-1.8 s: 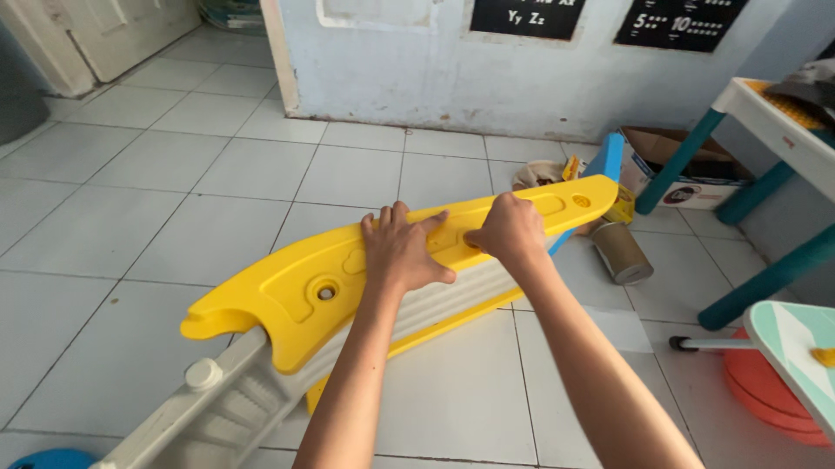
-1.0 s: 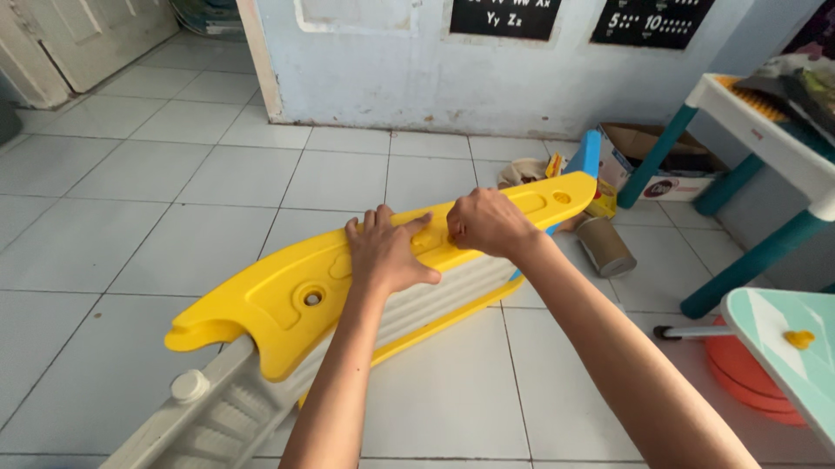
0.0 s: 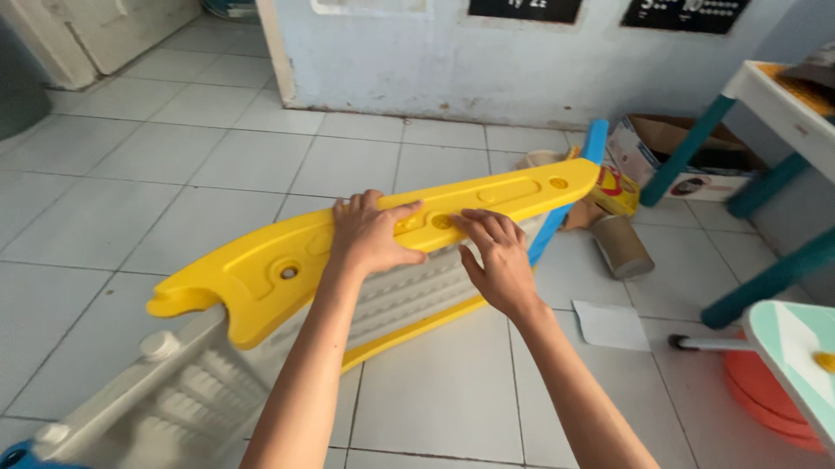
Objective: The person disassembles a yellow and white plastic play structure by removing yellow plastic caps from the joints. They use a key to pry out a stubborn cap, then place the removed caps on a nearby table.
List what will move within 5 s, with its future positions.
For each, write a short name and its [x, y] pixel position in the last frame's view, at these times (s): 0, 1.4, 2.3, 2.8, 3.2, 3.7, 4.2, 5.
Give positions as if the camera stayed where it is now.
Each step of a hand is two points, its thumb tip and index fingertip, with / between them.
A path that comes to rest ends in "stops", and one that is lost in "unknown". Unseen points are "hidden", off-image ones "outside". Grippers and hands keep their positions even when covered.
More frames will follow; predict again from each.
yellow and white plastic slide: [365, 267] [392, 326] [392, 326] hidden hidden hidden hidden hidden
left hand: [422, 265]/[419, 205] [236, 278]/[201, 259] unknown
right hand: [464, 249]/[455, 216] [339, 227]/[345, 195] outside unknown

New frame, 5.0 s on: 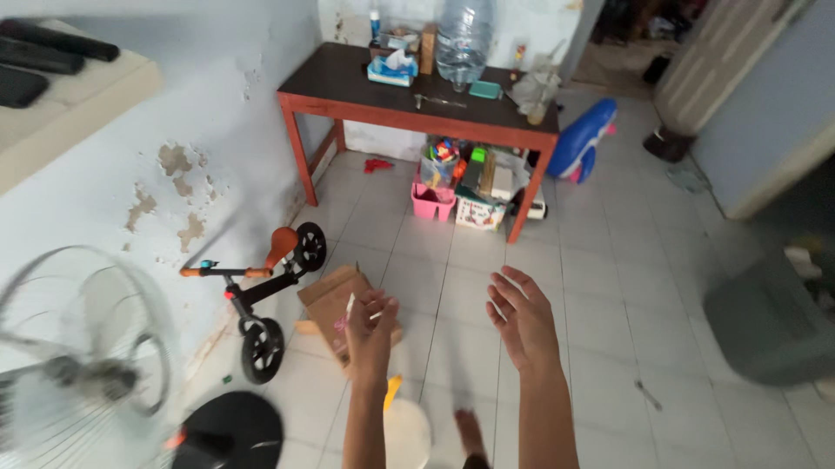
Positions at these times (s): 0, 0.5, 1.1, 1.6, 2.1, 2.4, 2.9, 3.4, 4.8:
black-headed key with keychain: [420, 100] [420, 100] [420, 100] [420, 100] [420, 100] [403, 122] [400, 122] [401, 113] [519, 74]
left hand: [391, 306]/[383, 294] [443, 155]/[435, 157] [415, 72]/[411, 76] [389, 45]/[386, 50] [380, 62]/[378, 67] [379, 75]/[377, 80] [377, 76]/[375, 81] [377, 74]/[375, 79] [514, 61]/[517, 65]
right hand: [499, 285]/[505, 274] [517, 137]/[517, 133] [491, 77]/[492, 74] [457, 64]/[458, 62] [420, 102]/[420, 102] [409, 117]/[413, 120] [404, 116]/[407, 120] [404, 109]/[404, 112] [525, 74]/[526, 78]

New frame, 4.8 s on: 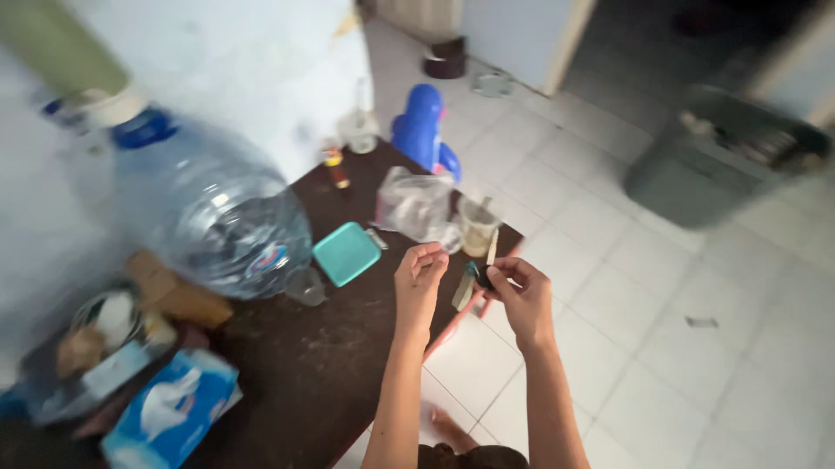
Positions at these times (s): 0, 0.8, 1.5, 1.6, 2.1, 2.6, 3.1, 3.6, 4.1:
black-headed key with keychain: [480, 275] [791, 449] outside outside outside outside outside outside outside
left hand: [445, 256]/[440, 246] [773, 383]/[760, 370] outside outside outside outside outside outside outside
right hand: [492, 269]/[490, 266] outside/[825, 457] outside outside outside outside outside outside unknown

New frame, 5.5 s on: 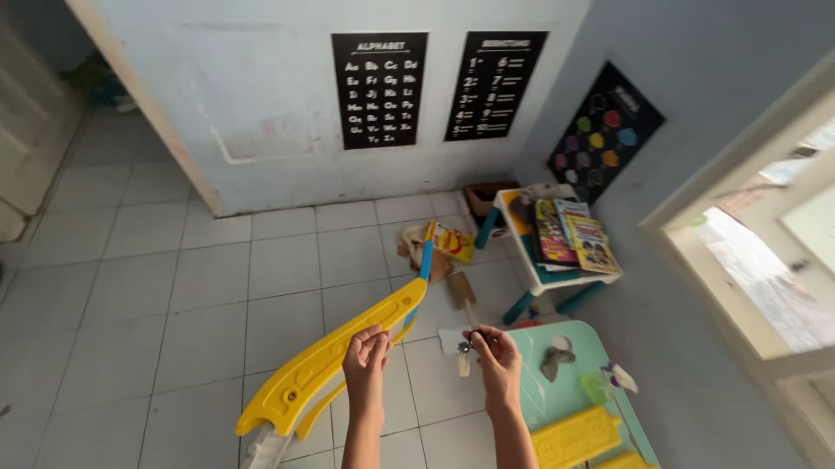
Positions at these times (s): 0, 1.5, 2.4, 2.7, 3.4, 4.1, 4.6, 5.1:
yellow and white plastic slide: [333, 365] [333, 365] [306, 366] stops
black-headed key with keychain: [474, 339] [360, 311] [362, 313] [352, 319] [344, 324] stops
left hand: [383, 337]/[382, 333] [323, 328]/[317, 324] [336, 342]/[331, 335] stops
right hand: [479, 338]/[478, 333] [352, 310]/[352, 309] [357, 316]/[357, 313] [349, 321]/[352, 319] [341, 325]/[344, 321] stops

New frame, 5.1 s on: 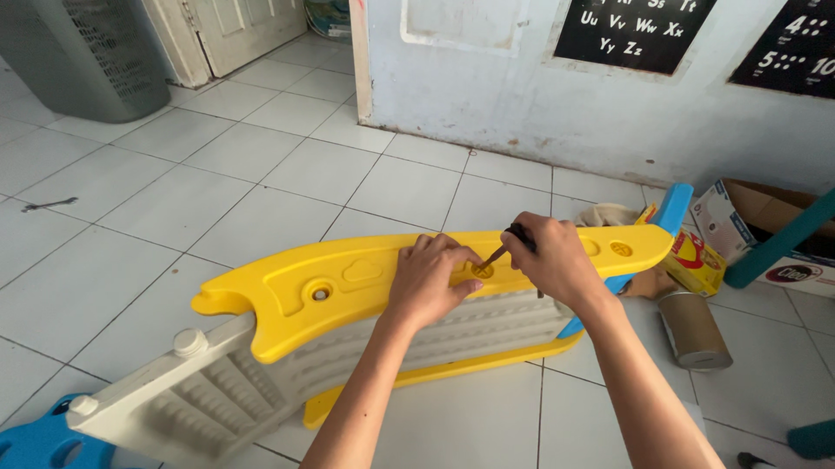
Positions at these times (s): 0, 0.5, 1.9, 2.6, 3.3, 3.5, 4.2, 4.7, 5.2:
black-headed key with keychain: [514, 237] [502, 238] [520, 252] [499, 256] [498, 260] [503, 253] [502, 266] [507, 265] [510, 270]
left hand: [479, 288]/[478, 267] [478, 289]/[477, 267] [476, 306]/[469, 265] [473, 297]/[467, 262] [471, 298]/[465, 268] [468, 297]/[470, 269] [468, 311]/[472, 271] stops
right hand: [507, 235]/[515, 242] [494, 240]/[500, 239] [505, 260]/[504, 256] [491, 275]/[489, 265] [489, 279]/[482, 271] [493, 269]/[483, 261] [492, 280]/[488, 266] [498, 273]/[485, 267] [491, 279]/[489, 269]

